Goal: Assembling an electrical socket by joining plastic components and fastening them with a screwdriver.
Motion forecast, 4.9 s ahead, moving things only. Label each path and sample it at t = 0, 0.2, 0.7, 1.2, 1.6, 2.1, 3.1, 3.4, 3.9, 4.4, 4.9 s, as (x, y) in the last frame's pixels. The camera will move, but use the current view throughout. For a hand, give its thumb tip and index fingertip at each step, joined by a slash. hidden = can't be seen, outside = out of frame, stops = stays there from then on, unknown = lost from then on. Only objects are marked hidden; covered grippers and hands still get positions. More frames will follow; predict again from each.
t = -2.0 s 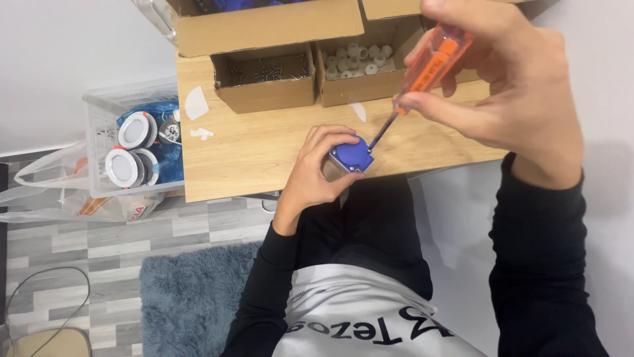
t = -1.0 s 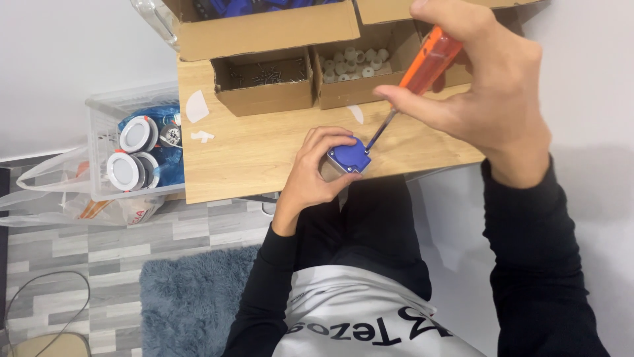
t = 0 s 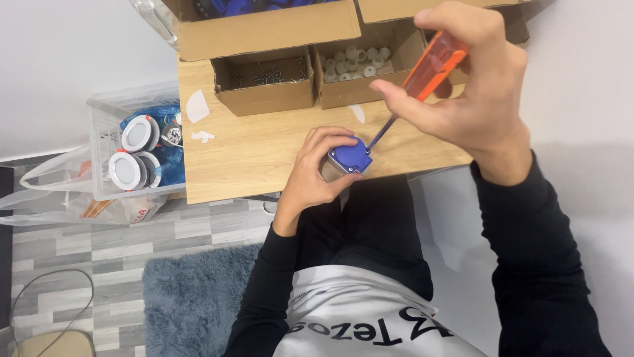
orange-handled screwdriver: (416, 86) (412, 87) (412, 88) (408, 86) (409, 91) (405, 95) (408, 98) (410, 100) (408, 103) (407, 99) (411, 110)
left hand: (359, 178)/(356, 146) (358, 179)/(355, 145) (359, 179)/(356, 145) (357, 178)/(357, 145) (347, 174)/(359, 138) (353, 179)/(359, 140) stops
right hand: (377, 77)/(428, 18) (376, 87)/(417, 20) (400, 108)/(419, 19) (407, 112)/(413, 18) (391, 109)/(412, 22) (387, 105)/(399, 33) (411, 116)/(400, 33) (408, 116)/(410, 40) (358, 93)/(403, 45) (398, 121)/(412, 45) (386, 131)/(427, 57)

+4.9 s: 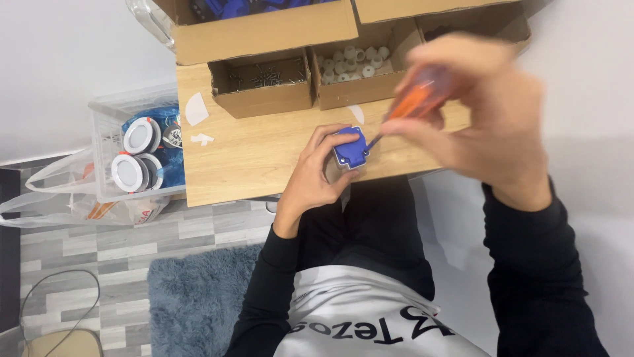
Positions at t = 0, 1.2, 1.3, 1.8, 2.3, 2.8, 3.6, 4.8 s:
orange-handled screwdriver: (406, 107) (401, 133) (398, 132) (385, 128) (387, 133) (384, 130) (382, 125) (382, 125)
blue and white electrical socket: (348, 152) (356, 143) (357, 138) (348, 144) (352, 149) (352, 146) (361, 148) (366, 151)
left hand: (355, 176)/(356, 140) (372, 159)/(350, 120) (368, 158)/(346, 118) (361, 163)/(333, 118) (358, 169)/(329, 133) (362, 162)/(344, 135) (368, 178)/(338, 118) (370, 180)/(347, 119)
right hand: (381, 129)/(421, 53) (419, 140)/(434, 117) (416, 140)/(426, 118) (416, 128)/(425, 111) (419, 135)/(428, 113) (424, 130)/(437, 115) (363, 173)/(375, 130) (368, 170)/(376, 128)

